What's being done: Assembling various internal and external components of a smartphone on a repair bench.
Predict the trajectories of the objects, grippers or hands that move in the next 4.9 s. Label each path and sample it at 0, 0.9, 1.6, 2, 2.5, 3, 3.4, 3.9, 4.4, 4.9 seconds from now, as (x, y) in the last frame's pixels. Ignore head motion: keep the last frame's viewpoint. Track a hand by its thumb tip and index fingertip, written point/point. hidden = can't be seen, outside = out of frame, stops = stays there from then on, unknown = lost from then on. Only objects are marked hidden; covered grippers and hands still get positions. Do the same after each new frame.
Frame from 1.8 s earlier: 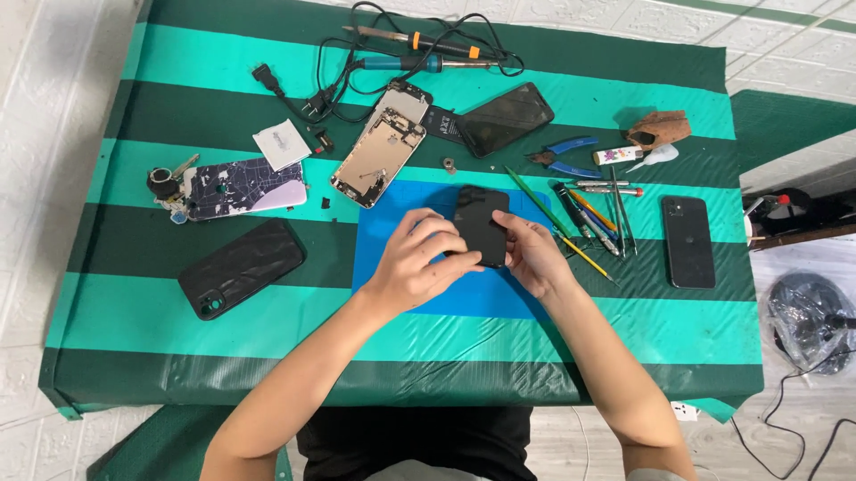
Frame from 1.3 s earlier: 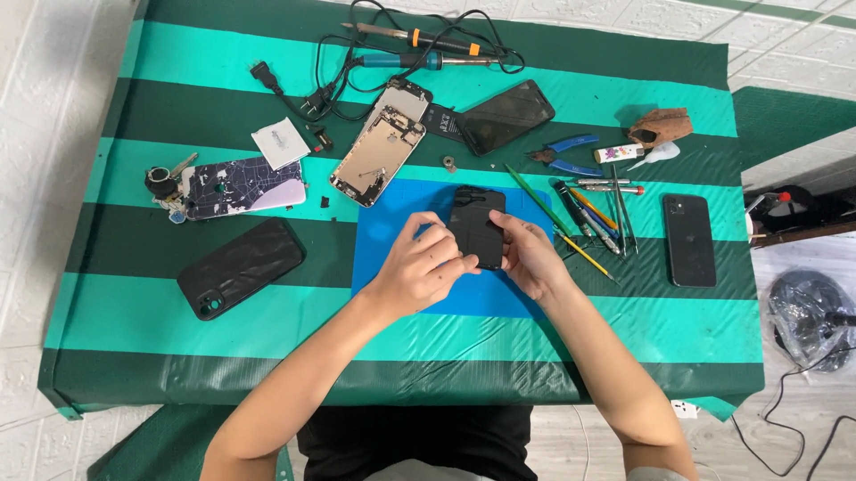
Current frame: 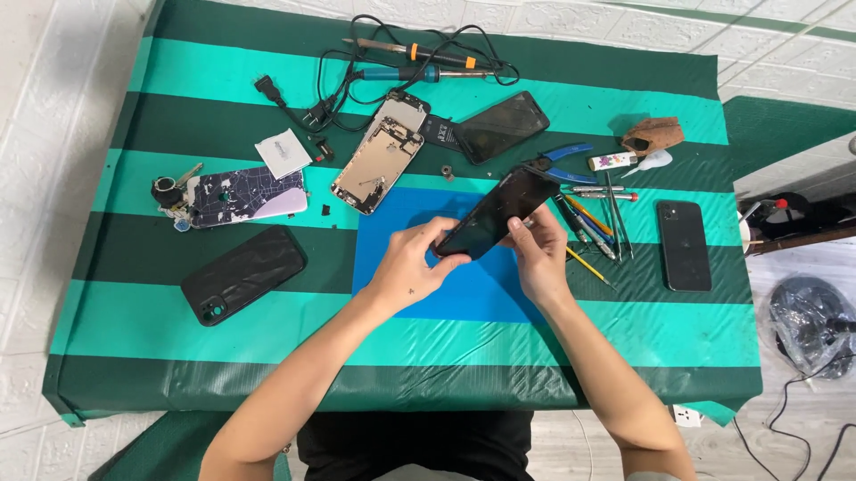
black phone screen panel: (498, 214) (499, 213) (360, 138) (368, 152) stops
black smartphone with loose screen: (502, 127) (502, 127) (502, 127) (502, 127) (502, 127) (509, 124) (516, 107) (450, 208) (469, 213) (477, 232)
left hand: (467, 255)/(460, 228) (461, 245)/(464, 236) (336, 170)/(342, 175) (335, 174)/(325, 165) (348, 168)/(345, 153) (497, 156)/(498, 116) (506, 145)/(502, 93) (471, 244)/(459, 199) (476, 255)/(455, 187) (483, 278)/(474, 198)
right hand: (513, 220)/(513, 200) (511, 226)/(505, 186) (498, 221)/(495, 195) (478, 230)/(483, 207) (489, 222)/(487, 221) (492, 224)/(486, 224) (492, 222)/(485, 221) (473, 229)/(469, 217) (483, 240)/(474, 211) (470, 278)/(478, 195)

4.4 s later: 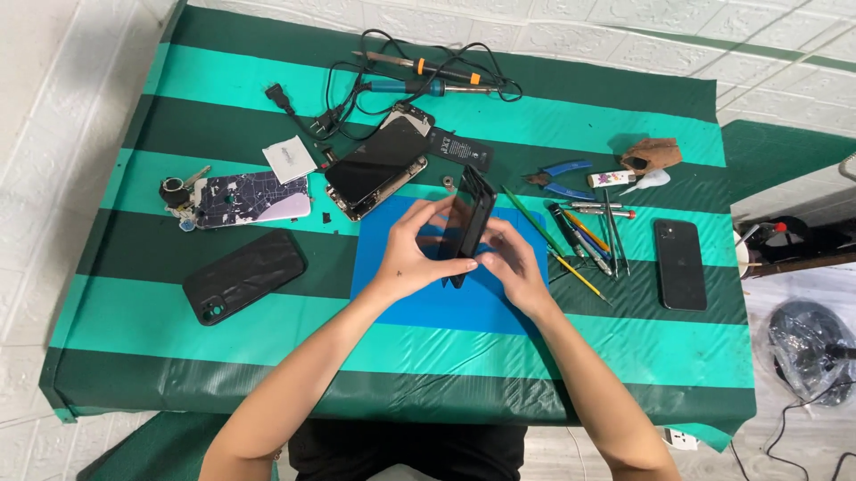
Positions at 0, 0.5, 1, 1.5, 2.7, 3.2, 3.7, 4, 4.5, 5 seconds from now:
black smartphone with loose screen: (469, 224) (476, 243) (476, 246) (473, 256) (497, 216) (490, 218) (485, 216) (469, 213) (457, 206) (445, 191)
green plastic tweezers: (531, 219) (531, 219) (531, 219) (531, 219) hidden hidden hidden hidden (532, 216) (560, 199)
left hand: (474, 266)/(456, 198) (481, 289)/(474, 210) (483, 289)/(479, 212) (473, 259)/(504, 258) (488, 284)/(478, 208) (479, 270)/(459, 204) (472, 266)/(458, 201) (462, 264)/(441, 185) (447, 251)/(426, 174) (456, 244)/(417, 175)
right hand: (483, 252)/(474, 223) (468, 288)/(479, 207) (474, 292)/(482, 209) (500, 254)/(468, 249) (478, 266)/(501, 200) (489, 262)/(506, 212) (483, 257)/(503, 203) (507, 232)/(503, 211) (540, 233)/(542, 224) (552, 224)/(546, 218)

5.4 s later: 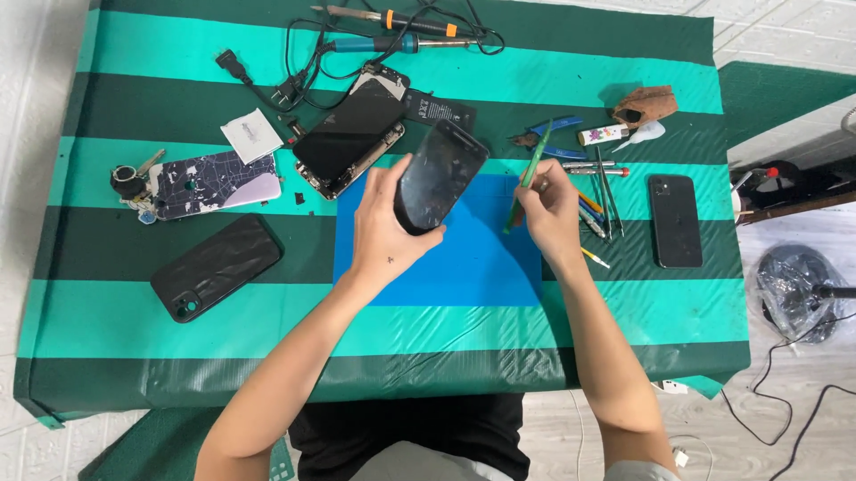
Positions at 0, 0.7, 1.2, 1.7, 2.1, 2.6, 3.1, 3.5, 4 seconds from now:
black smartphone with loose screen: (440, 176) (416, 192) (415, 188) (408, 186) (407, 193) (404, 203) (398, 214) (394, 214) (399, 221)
long metal tweezers: (607, 194) (612, 180) (614, 172) (622, 137) (528, 200) (512, 213) (500, 230) (497, 235) (489, 242)
left hand: (439, 231)/(411, 158) (456, 244)/(428, 198) (459, 233)/(426, 192) (461, 228)/(419, 174) (454, 219)/(425, 177) (416, 195)/(423, 182) (377, 219)/(416, 175) (374, 223)/(409, 174) (378, 242)/(412, 181)
right hand: (520, 188)/(522, 190) (557, 171)/(558, 166) (611, 195)/(623, 186) (609, 157)/(620, 143) (527, 195)/(534, 191) (514, 211)/(504, 205) (493, 226)/(482, 224) (489, 229)/(475, 228) (481, 230)/(468, 225)

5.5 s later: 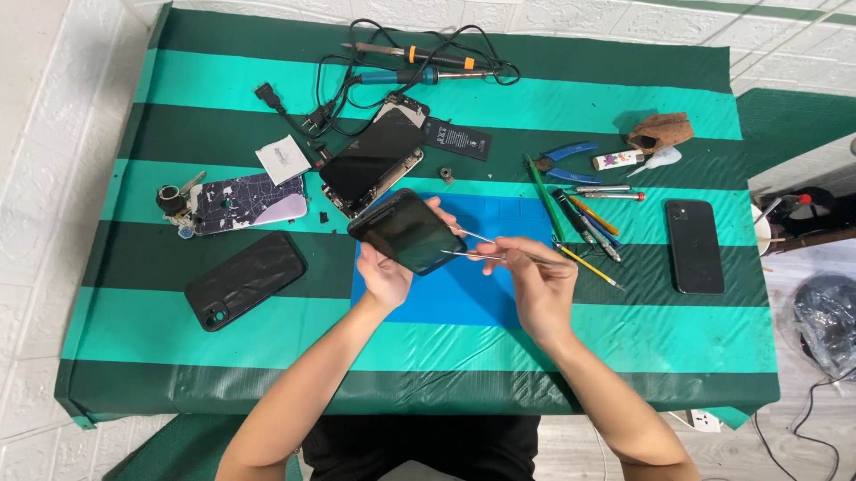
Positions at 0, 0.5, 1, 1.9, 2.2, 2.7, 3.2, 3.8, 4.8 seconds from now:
black smartphone with loose screen: (407, 232) (413, 248) (412, 248) (406, 239) (414, 255) (417, 243) (428, 251) (425, 235) (440, 234)
long metal tweezers: (510, 253) (500, 265) (503, 255) (506, 265) (497, 271) (517, 249) (499, 263) (517, 237) (521, 220)
left hand: (358, 243)/(438, 202) (384, 295)/(424, 218) (388, 288)/(435, 225) (370, 260)/(443, 215) (396, 304)/(440, 233) (404, 270)/(445, 216) (391, 235)/(454, 224) (436, 207)/(439, 208) (454, 224)/(445, 202)
right hand: (506, 250)/(494, 240) (498, 261)/(482, 254) (505, 250)/(488, 249) (503, 263)/(486, 260) (493, 266)/(475, 262) (515, 244)/(500, 245) (499, 255)/(486, 253) (516, 231)/(500, 231) (471, 257)/(471, 249)

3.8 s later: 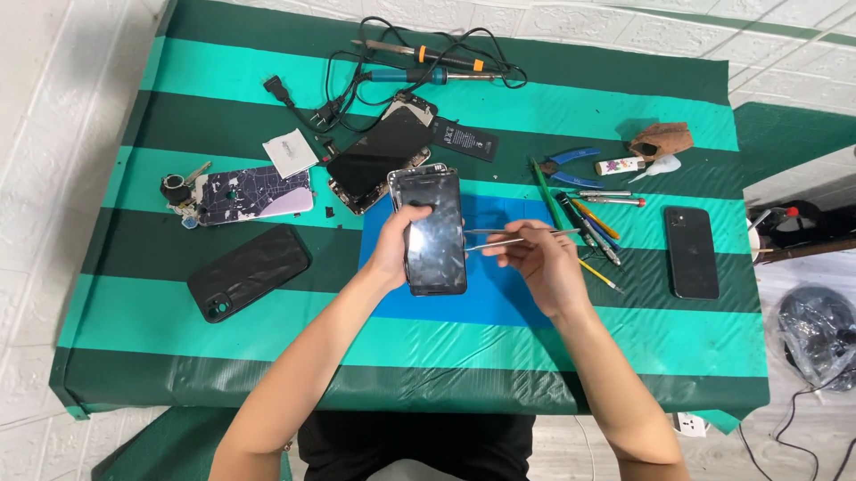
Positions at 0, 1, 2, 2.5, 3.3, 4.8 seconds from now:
black smartphone with loose screen: (432, 231) (445, 232) (588, 159) (577, 164) (448, 213) (449, 223)
dark phone back housing: hidden hidden (450, 180) (503, 127) stops
left hand: (445, 204)/(446, 206) (461, 222)/(451, 200) (454, 207)/(431, 145) (489, 138)/(479, 96) (454, 229)/(458, 191) (438, 219)/(454, 215)
right hand: (521, 231)/(506, 230) (475, 256)/(475, 248) (595, 190)/(590, 188) (587, 194)/(580, 193) (458, 262)/(464, 245) (474, 255)/(476, 211)

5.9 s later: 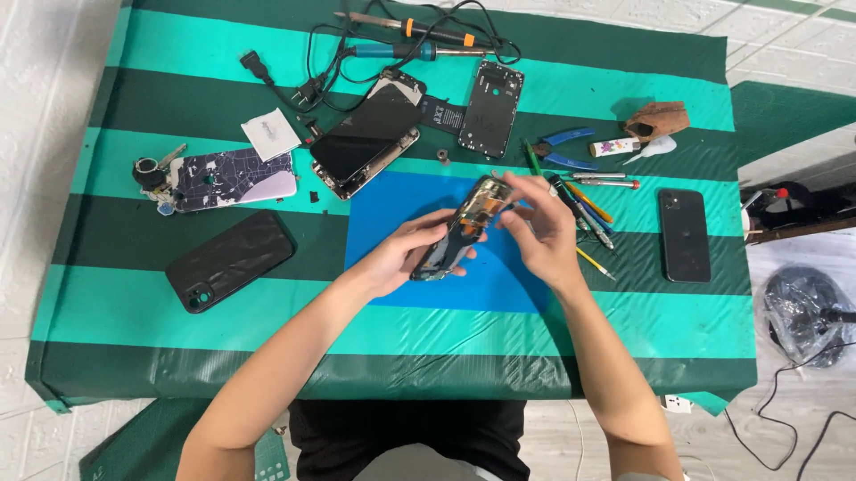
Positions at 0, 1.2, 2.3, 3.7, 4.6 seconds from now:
black smartphone with loose screen: (463, 227) (459, 233) (457, 246) stops
black precision screwdriver: (568, 202) hidden (580, 181) (492, 202) (482, 208)
left hand: (449, 227)/(478, 217) (441, 262)/(453, 222) (445, 273)/(459, 233) stops
right hand: (505, 211)/(507, 172) (568, 173)/(561, 172) (580, 173)/(615, 147) (483, 217)/(505, 174) (473, 214)/(477, 179)

